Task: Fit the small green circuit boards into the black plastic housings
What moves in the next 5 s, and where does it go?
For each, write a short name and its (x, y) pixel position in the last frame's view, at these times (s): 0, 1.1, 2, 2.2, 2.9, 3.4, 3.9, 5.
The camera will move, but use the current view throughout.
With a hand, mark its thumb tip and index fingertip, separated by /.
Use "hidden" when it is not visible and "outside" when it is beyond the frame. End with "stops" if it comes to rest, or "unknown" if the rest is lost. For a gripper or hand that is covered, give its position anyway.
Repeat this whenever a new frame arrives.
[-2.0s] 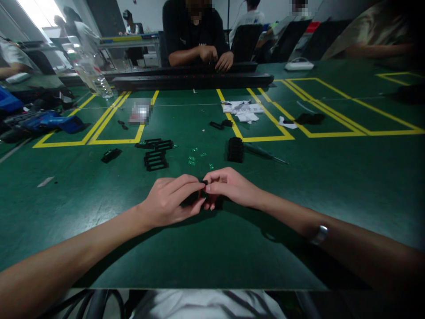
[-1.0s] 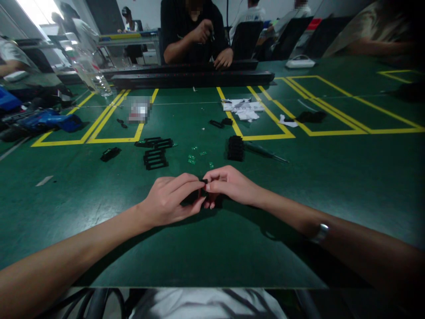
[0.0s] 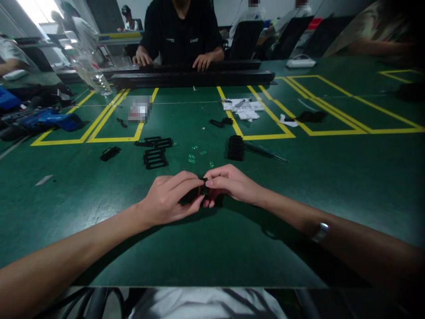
black plastic housing: (204, 188) (205, 190) (192, 189) (190, 190) (201, 186) (201, 191) stops
small green circuit board: hidden (206, 190) (195, 187) (192, 188) (203, 184) (201, 189) stops
left hand: (199, 198)/(204, 184) (203, 206)/(206, 178) (202, 200)/(189, 184) (200, 197)/(188, 188) (196, 188)/(202, 181) (195, 189)/(204, 187) (193, 192)/(204, 187) (194, 195)/(207, 188)
right hand: (204, 185)/(204, 191) (205, 189)/(206, 193) (198, 191)/(192, 185) (198, 192)/(193, 189) (207, 186)/(204, 184) (207, 191)/(202, 187) (207, 189)/(201, 187) (205, 194)/(198, 192)

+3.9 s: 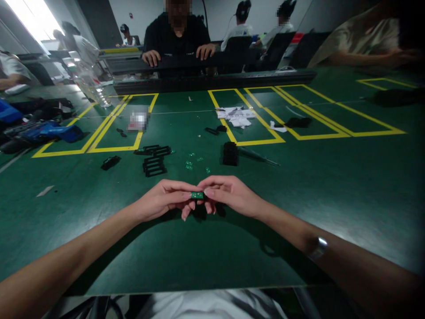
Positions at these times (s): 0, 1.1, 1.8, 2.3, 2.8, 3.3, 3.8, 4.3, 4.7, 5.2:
right hand: (203, 194)/(198, 192) (202, 198)/(195, 197) (202, 199)/(194, 197) (202, 200)/(194, 197) (201, 200)/(194, 199) stops

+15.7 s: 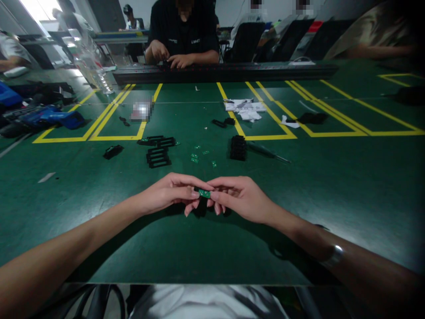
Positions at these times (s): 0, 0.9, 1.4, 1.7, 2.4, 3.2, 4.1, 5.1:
black plastic housing: (203, 193) (202, 193) (203, 191) (203, 190) (201, 183) (203, 182) (204, 184) (206, 186)
small green circuit board: (205, 193) (204, 193) (204, 192) (204, 190) (202, 183) (205, 182) (205, 183) (206, 186)
left hand: (199, 196)/(212, 189) (198, 197)/(211, 187) (199, 195)/(211, 186) (199, 194)/(211, 185) (199, 188)/(209, 176) (201, 184)/(211, 176) (202, 184)/(210, 179) (202, 189)/(214, 179)
right hand: (209, 196)/(201, 191) (208, 195)/(200, 190) (209, 193)/(201, 188) (211, 193)/(202, 187) (217, 176)/(217, 177) (210, 182)/(209, 184) (210, 182)/(213, 181) (209, 192)/(203, 184)

